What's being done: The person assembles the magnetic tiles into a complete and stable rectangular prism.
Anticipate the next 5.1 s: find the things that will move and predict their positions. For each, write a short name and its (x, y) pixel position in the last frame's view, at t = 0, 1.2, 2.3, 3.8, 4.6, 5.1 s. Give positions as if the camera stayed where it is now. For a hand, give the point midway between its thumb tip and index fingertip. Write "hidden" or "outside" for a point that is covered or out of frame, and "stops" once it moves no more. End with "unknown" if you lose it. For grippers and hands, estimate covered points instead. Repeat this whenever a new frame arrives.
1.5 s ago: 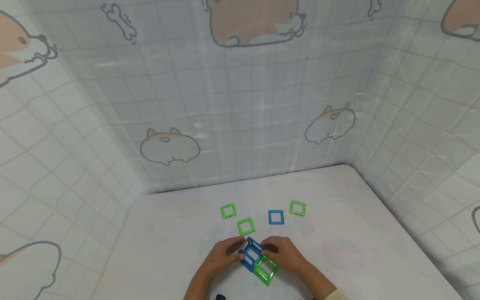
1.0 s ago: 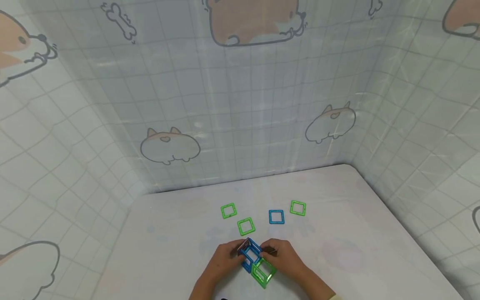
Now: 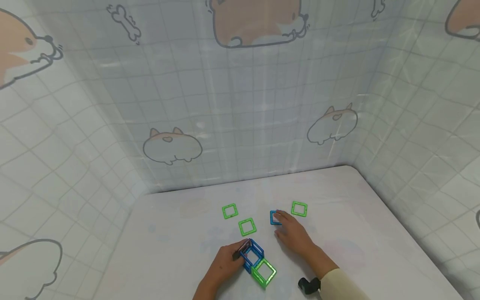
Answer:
blue square magnetic tile: (277, 217) (284, 222) (286, 230) (274, 252) (271, 259) (271, 258)
right hand: (268, 226) (278, 224) (286, 232) (272, 262) (266, 268) (286, 240)

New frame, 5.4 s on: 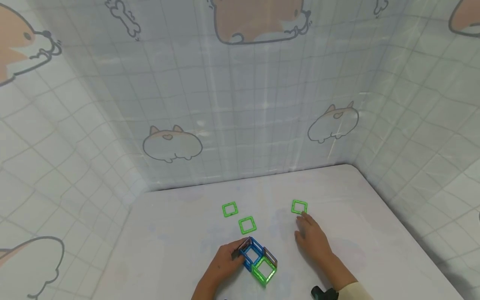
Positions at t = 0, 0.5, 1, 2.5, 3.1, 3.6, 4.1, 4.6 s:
blue square magnetic tile: (271, 257) (271, 257) (271, 257) (270, 266) (268, 273) (262, 283) (259, 281) (259, 271)
left hand: (241, 250) (240, 251) (236, 255) (246, 239) (254, 240) (262, 248) (255, 247) (247, 256)
right hand: (292, 227) (290, 225) (245, 230) (259, 238) (266, 248) (272, 263) stops

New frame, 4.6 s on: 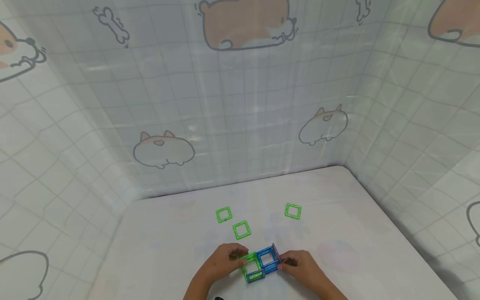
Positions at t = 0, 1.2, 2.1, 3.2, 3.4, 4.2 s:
blue and green magnetic tile structure: (260, 263) (261, 253) stops
blue square magnetic tile: (255, 276) (254, 262) stops
green square magnetic tile: (241, 230) (242, 230) (243, 228) (241, 225) (238, 225) (227, 239)
left hand: (242, 261) (231, 232) (243, 228) (240, 227) (238, 228) (226, 241)

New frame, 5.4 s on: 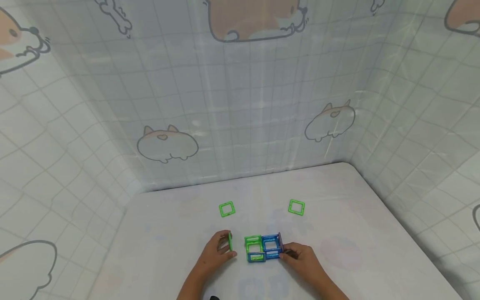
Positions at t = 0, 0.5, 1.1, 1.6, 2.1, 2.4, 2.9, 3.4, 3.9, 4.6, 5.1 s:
green square magnetic tile: (230, 242) (240, 247) (245, 248) (245, 249) (245, 249) (245, 249) (245, 249) (245, 249) (245, 249) (245, 249) hidden
green square magnetic tile: (227, 209) (227, 209) (227, 209) (227, 209) (227, 209) (227, 209) (228, 209) (231, 212) (237, 217) (247, 232) (252, 242)
left hand: (227, 244) (238, 248) (242, 248) (228, 231) (218, 216) (218, 212) (222, 213) (224, 218) (231, 221) (242, 236) (247, 246)

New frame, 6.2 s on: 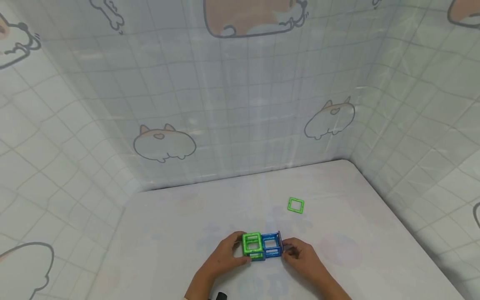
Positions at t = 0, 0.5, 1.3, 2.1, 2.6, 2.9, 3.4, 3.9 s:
green square magnetic tile: (295, 205) (295, 205) (296, 206) (284, 214) (273, 229) (270, 235) (271, 241) (270, 241)
right hand: (275, 252) (294, 225) (292, 206) (278, 218) (268, 233) (264, 241) (263, 246) (264, 245)

